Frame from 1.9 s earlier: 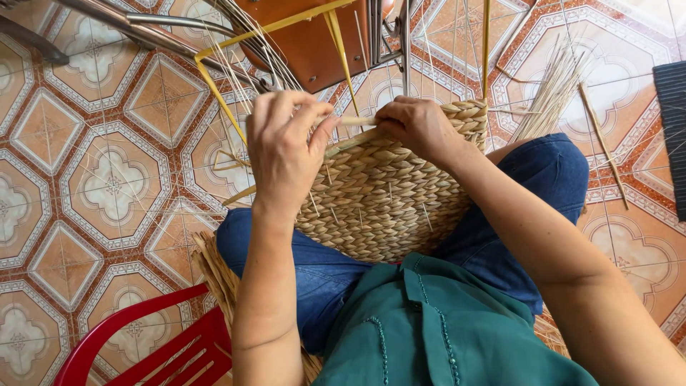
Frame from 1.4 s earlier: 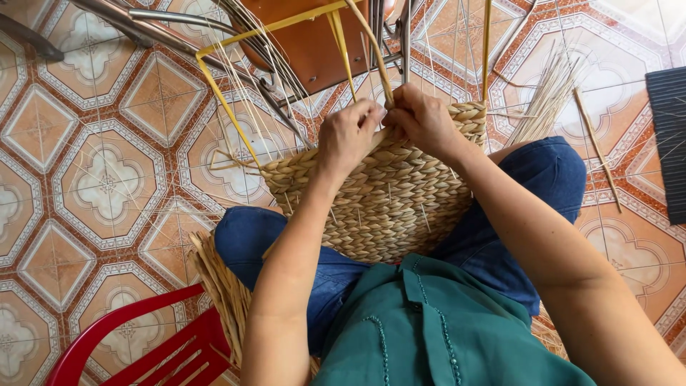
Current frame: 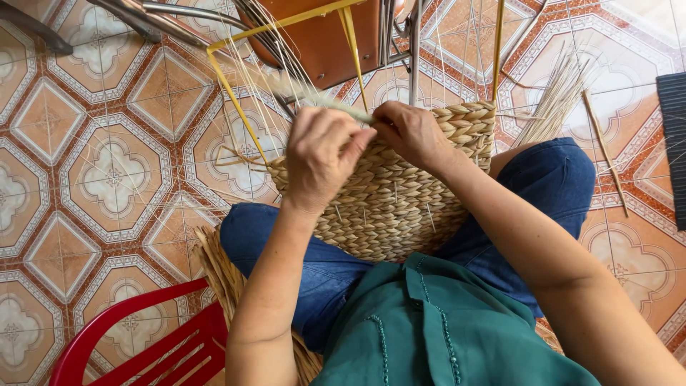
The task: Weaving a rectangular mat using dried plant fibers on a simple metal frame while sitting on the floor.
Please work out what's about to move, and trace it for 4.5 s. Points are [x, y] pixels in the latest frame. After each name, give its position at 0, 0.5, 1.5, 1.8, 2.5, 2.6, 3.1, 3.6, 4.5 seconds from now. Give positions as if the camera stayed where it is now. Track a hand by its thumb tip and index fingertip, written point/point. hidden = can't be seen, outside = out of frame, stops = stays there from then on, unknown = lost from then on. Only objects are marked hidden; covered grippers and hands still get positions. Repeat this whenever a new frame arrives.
dried fiber strand: [327, 104] [371, 47] [301, 163] [296, 166] [339, 210] [338, 205] [338, 201] [338, 193] [341, 194]
dried fiber strand: hidden hidden hidden hidden hidden hidden hidden [192, 241] [172, 291]
left hand: [371, 127]/[353, 130] [363, 104]/[352, 68] [352, 173]/[336, 172] [335, 158]/[326, 158] [365, 146]/[363, 143] [353, 144]/[350, 130] [317, 152]/[319, 150] [179, 230]/[177, 227] [123, 233]/[125, 226]
right hand: [376, 124]/[381, 119] [378, 111]/[382, 111] [392, 104]/[385, 99] [361, 143]/[355, 130] [362, 124]/[361, 121] [357, 127]/[356, 125] [362, 127]/[361, 115] [386, 140]/[377, 127] [390, 140]/[381, 128]

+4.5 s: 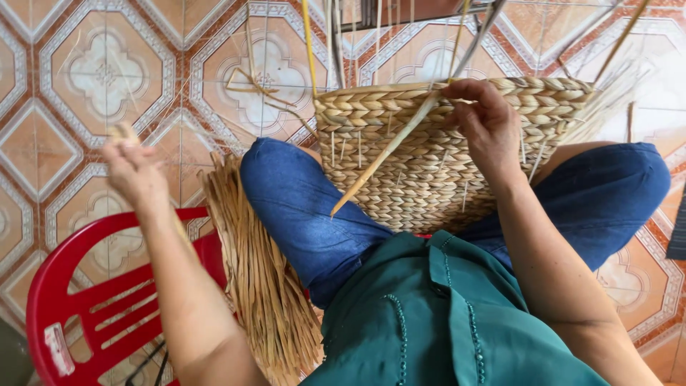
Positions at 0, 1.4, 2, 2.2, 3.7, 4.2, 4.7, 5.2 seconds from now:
dried fiber strand: [386, 153] [388, 159] [333, 144] [384, 92] hidden hidden hidden hidden
dried fiber strand: [171, 220] [305, 125] [312, 125] [292, 112] [317, 93] [271, 63] [326, 50] [307, 130]
left hand: [126, 145]/[129, 137] [420, 93]/[418, 85] [399, 115]/[409, 82] [387, 105]/[391, 95] [380, 119]/[384, 88] [381, 93]/[369, 76] [394, 60]/[395, 59] [350, 83]/[370, 76]
right hand: [459, 104]/[453, 88] [439, 106]/[444, 97] [439, 60]/[443, 61] [417, 87]/[420, 72] [413, 78]/[418, 63] [391, 84]/[398, 79] [411, 71]/[411, 75] [396, 74]/[394, 72]

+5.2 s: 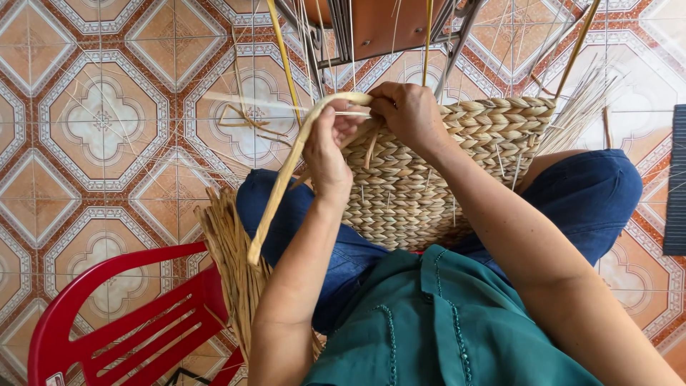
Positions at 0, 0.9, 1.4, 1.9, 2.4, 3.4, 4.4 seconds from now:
dried fiber strand: [295, 155] [339, 123] [269, 137] [328, 74] [357, 59] [341, 129] [267, 144]
left hand: [331, 111]/[349, 103] [344, 128]/[323, 126] [353, 129]/[345, 112] [354, 107]/[346, 104] [365, 108]/[358, 106] [335, 118]/[329, 117] [327, 114]/[329, 102]
right hand: [375, 99]/[373, 96] [375, 101]/[380, 98] [360, 115]/[359, 100] [367, 99]/[373, 99] [371, 96]/[375, 99] [369, 106]/[363, 98] [340, 127]/[346, 114]

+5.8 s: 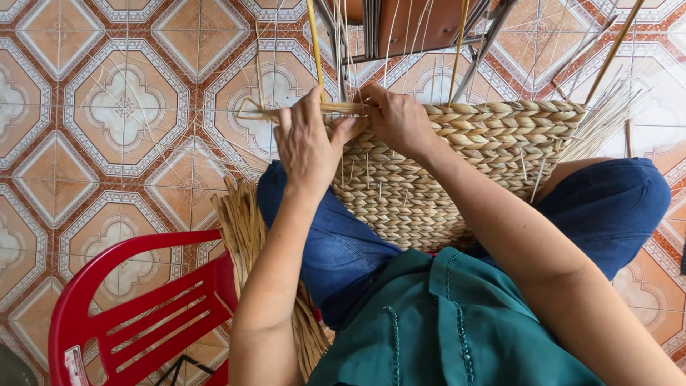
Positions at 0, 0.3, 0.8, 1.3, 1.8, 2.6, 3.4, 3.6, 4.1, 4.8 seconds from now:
dried fiber strand: [327, 108] [335, 121] [329, 114] [360, 82] [333, 119] [333, 118] [333, 114] [337, 117] hidden hidden
long dried fiber strand: hidden hidden hidden hidden hidden [228, 201] [179, 247] [190, 116] [274, 160] [269, 154]
left hand: [349, 114]/[318, 85] [328, 128]/[314, 124] [335, 121]/[327, 115] [349, 98]/[350, 98] [324, 112]/[314, 119] [226, 193]/[226, 193] [110, 160]/[112, 149] [187, 119]/[204, 103] [355, 116]/[355, 110] [338, 143]/[328, 120]
right hand: [365, 102]/[363, 99] [367, 105]/[372, 100] [348, 126]/[351, 110] [363, 102]/[364, 97] [352, 106]/[356, 100] [376, 110]/[367, 105] [379, 103]/[372, 90] [366, 100]/[366, 80] [372, 125]/[378, 120] [354, 89]/[360, 89]

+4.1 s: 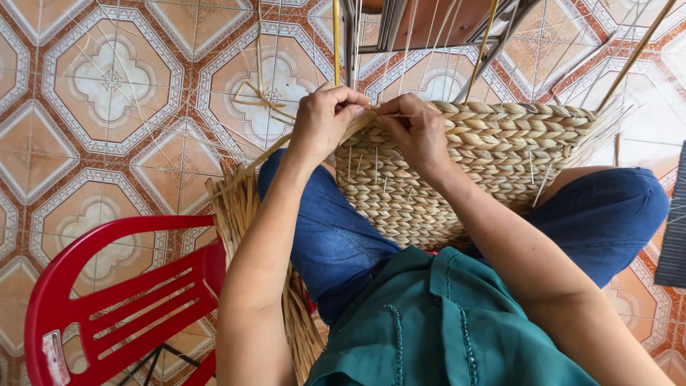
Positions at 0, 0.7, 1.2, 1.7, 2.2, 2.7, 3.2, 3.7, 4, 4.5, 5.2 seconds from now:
woven mat on yellow metal frame: [456, 169] [447, 168] [449, 169] [447, 170] [449, 167] [452, 167] [460, 166] [455, 161] [448, 155] [458, 139] [450, 161]
orange chair with metal legs: [442, 21] [442, 21] [442, 21] [442, 21] [442, 21] [442, 21] [442, 21] [442, 21] [442, 21] outside outside
long dried fiber strand: [277, 148] [272, 141] [219, 108] [319, 24] [232, 109] [339, 112] [351, 110] [342, 103] [337, 95] [340, 90] [341, 91]
left hand: [363, 107]/[363, 102] [342, 135]/[335, 110] [323, 118]/[320, 95] [345, 86]/[347, 90] [325, 104]/[316, 102] [340, 96]/[338, 105] [348, 92]/[344, 98] [334, 85]/[328, 91] [330, 79]/[327, 93] [335, 71]/[334, 82] [339, 74]/[335, 81]
right hand: [379, 118]/[385, 113] [362, 80]/[368, 81] [336, 112]/[345, 104] [360, 89]/[364, 80] [347, 98]/[343, 94] [609, 103]/[643, 91] [589, 151]/[568, 149] [594, 118]/[560, 129] [630, 0]/[597, 6] outside outside

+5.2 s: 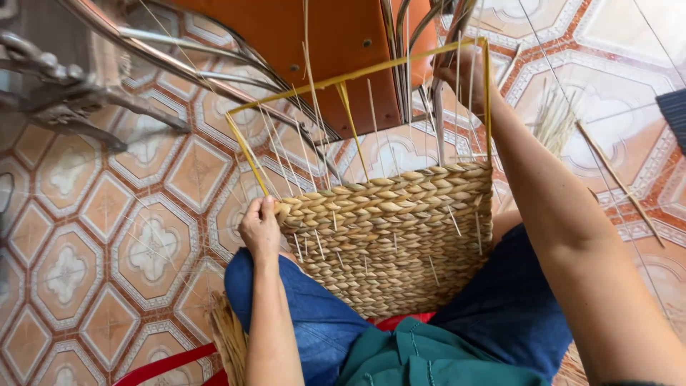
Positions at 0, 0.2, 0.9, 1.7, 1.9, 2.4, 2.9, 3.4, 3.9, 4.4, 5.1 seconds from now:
woven mat on yellow metal frame: [391, 231] [386, 235] [375, 232] [382, 233] [378, 240] [384, 243] [379, 250] [384, 245] stops
orange chair with metal legs: [322, 54] [351, 120] stops
long dried fiber strand: [277, 207] [275, 210] [261, 209] [277, 209] [276, 213] [270, 221] [278, 215] [226, 202] [241, 143] [235, 193] [205, 185]
left hand: [269, 197]/[271, 201] [265, 198]/[269, 203] [248, 198]/[254, 203] [276, 205]/[276, 200] [275, 215]/[270, 206] [256, 237]/[255, 225] [277, 218]/[275, 210] [265, 220]/[261, 225] [268, 184]/[275, 168] [247, 208]/[246, 204] [252, 236]/[265, 234]
right hand: [435, 70]/[436, 66] [461, 63]/[457, 52] [493, 137]/[479, 135] [492, 146]/[479, 145] [495, 149]/[482, 150] [341, 197]/[333, 183] [287, 200]/[285, 191] [278, 209]/[283, 201] [279, 188]/[283, 185] [283, 194]/[278, 190] [269, 212]/[281, 205]

